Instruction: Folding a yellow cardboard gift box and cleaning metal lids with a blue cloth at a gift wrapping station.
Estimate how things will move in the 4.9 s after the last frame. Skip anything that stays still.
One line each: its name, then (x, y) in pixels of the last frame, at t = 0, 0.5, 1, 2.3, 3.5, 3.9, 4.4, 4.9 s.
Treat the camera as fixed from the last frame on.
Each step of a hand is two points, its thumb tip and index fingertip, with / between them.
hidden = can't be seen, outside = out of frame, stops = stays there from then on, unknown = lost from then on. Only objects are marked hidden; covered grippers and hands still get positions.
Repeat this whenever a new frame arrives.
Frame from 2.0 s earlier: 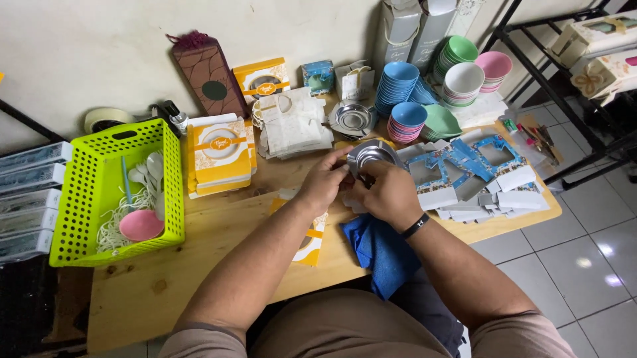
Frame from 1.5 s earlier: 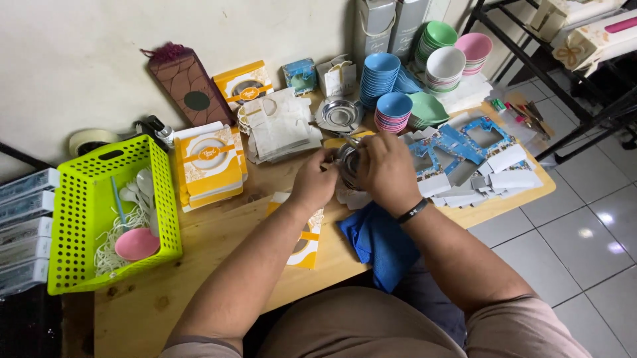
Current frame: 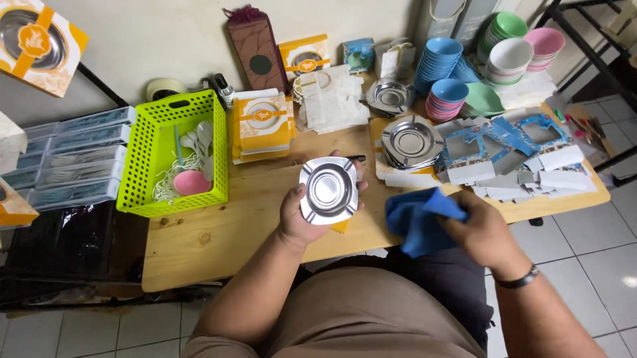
shiny steel ashtray-shaped lid: (328, 190) (326, 231) (321, 208) (313, 199) (353, 195) (347, 197) (287, 163) (320, 177)
blue cloth: (423, 219) (350, 191) (378, 202) (343, 235) (387, 214) (376, 173) (367, 229) (349, 185)
left hand: (302, 190)/(338, 149) (332, 206)/(349, 171) (305, 214)/(331, 159) (312, 218)/(314, 158) (338, 192)/(348, 177) (356, 185)/(367, 171) (252, 151)/(283, 129) (324, 180)/(345, 152)
right hand: (439, 217)/(445, 208) (333, 249)/(329, 206) (399, 216)/(376, 197) (340, 261)/(342, 254) (383, 178)/(373, 177) (390, 184)/(377, 173) (382, 210)/(378, 216) (350, 231)/(336, 196)

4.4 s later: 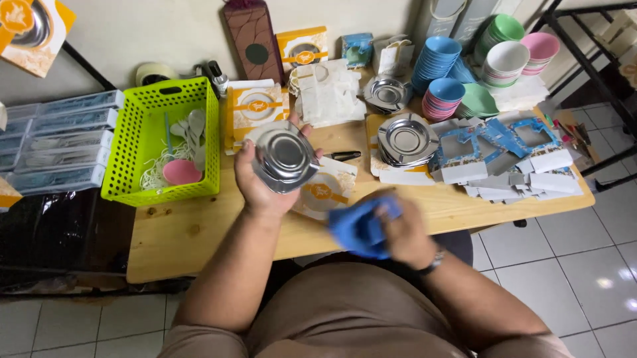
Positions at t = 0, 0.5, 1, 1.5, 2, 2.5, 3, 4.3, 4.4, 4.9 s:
shiny steel ashtray-shaped lid: (285, 155) (318, 171) (305, 183) (315, 183) (317, 192) (347, 199) (345, 211) (346, 187) (358, 188) (409, 151)
blue cloth: (362, 226) (348, 180) (393, 226) (387, 209) (386, 223) stops
left hand: (250, 142)/(282, 120) (322, 174)/(344, 147) (266, 155)/(320, 131) (272, 159)/(328, 125) (274, 178)/(320, 131) (317, 186)/(319, 167) (318, 190)/(320, 185) (330, 194)/(331, 166) (343, 191)/(350, 163) (350, 211)/(309, 161)
right hand: (379, 207)/(374, 213) (347, 227)/(334, 191) (391, 200)/(386, 191) (395, 203)/(389, 186) (364, 228)/(353, 208) (376, 178)/(375, 168) (376, 192)/(377, 181) (383, 203)/(383, 174) (375, 185)/(372, 185) (413, 161)/(420, 154)

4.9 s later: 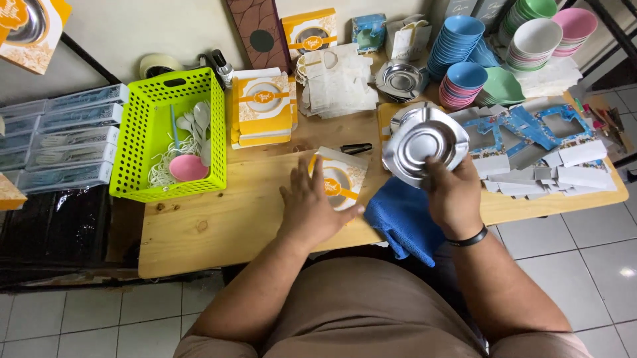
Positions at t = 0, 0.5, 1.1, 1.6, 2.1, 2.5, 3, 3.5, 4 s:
shiny steel ashtray-shaped lid: (425, 146) (414, 159) (365, 108) (352, 113) (354, 125) (316, 153) (329, 166) (322, 168) (314, 165)
yellow and white window gift box: (336, 182) (355, 181) (334, 155) (313, 127) (325, 129) (321, 111) (319, 130) (306, 127) (298, 128)
left hand: (361, 210)/(318, 157) (355, 218)/(328, 164) (328, 188)/(331, 144) (325, 183)/(319, 136) (325, 185)/(330, 143) (326, 182)/(321, 136) (310, 166)/(282, 127) (298, 159)/(286, 145) (292, 159)/(287, 145)
right hand: (428, 157)/(437, 150) (408, 166)/(414, 161) (387, 111)/(392, 102) (375, 110)/(373, 95) (369, 115)/(362, 99) (349, 125)/(345, 96) (343, 148)/(337, 117) (346, 148)/(353, 129) (346, 151)/(349, 134)

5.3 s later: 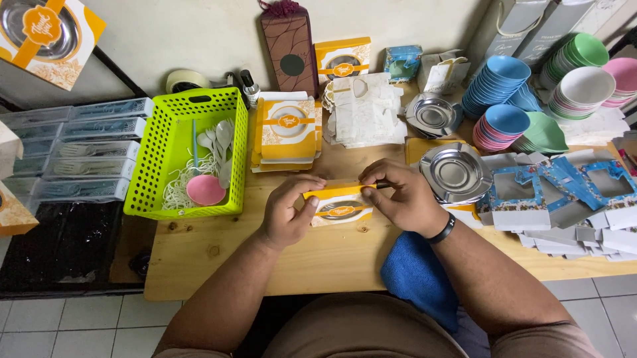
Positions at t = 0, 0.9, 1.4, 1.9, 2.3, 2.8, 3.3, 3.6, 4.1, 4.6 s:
shiny steel ashtray-shaped lid: (340, 210) (342, 214) (342, 214) (342, 197) (341, 219) (338, 212) (337, 214) (337, 213) (336, 219) (336, 226)
yellow and white window gift box: (340, 204) (342, 207) (342, 207) (343, 192) (348, 211) (340, 206) (339, 209) (338, 209) (337, 214) (336, 219)
left hand: (317, 196)/(321, 187) (317, 200)/(327, 194) (323, 207)/(330, 196) (324, 211)/(315, 176) (323, 206)/(326, 181) (317, 207)/(312, 169) (319, 201)/(317, 186) (319, 197)/(322, 188) (321, 200)/(320, 199) (330, 208)/(327, 207)
right hand: (363, 189)/(365, 184) (361, 193)/(367, 192) (361, 195)/(367, 194) (370, 185)/(383, 181) (369, 197)/(353, 184) (386, 180)/(379, 159) (353, 197)/(345, 180) (346, 198)/(341, 194) (343, 201)/(342, 198) (339, 207)/(340, 207)

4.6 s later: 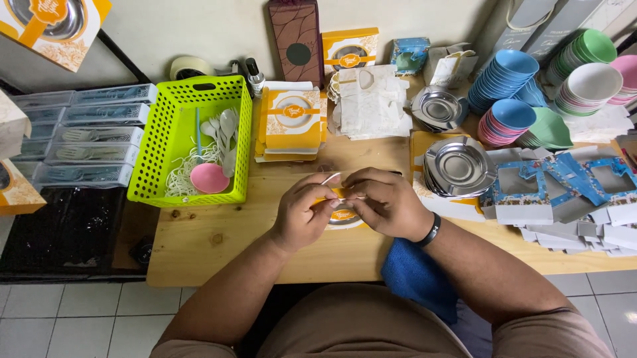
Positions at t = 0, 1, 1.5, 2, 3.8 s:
shiny steel ashtray-shaped lid: (342, 216) hidden hidden outside hidden
yellow and white window gift box: (342, 209) (186, 180) (61, 78) outside hidden
left hand: (336, 198)/(333, 197) (136, 110)/(149, 118) unknown
right hand: (346, 197)/(347, 197) (367, 177)/(362, 175) (363, 175)/(361, 174) (365, 181)/(362, 175) (361, 191)/(355, 187)

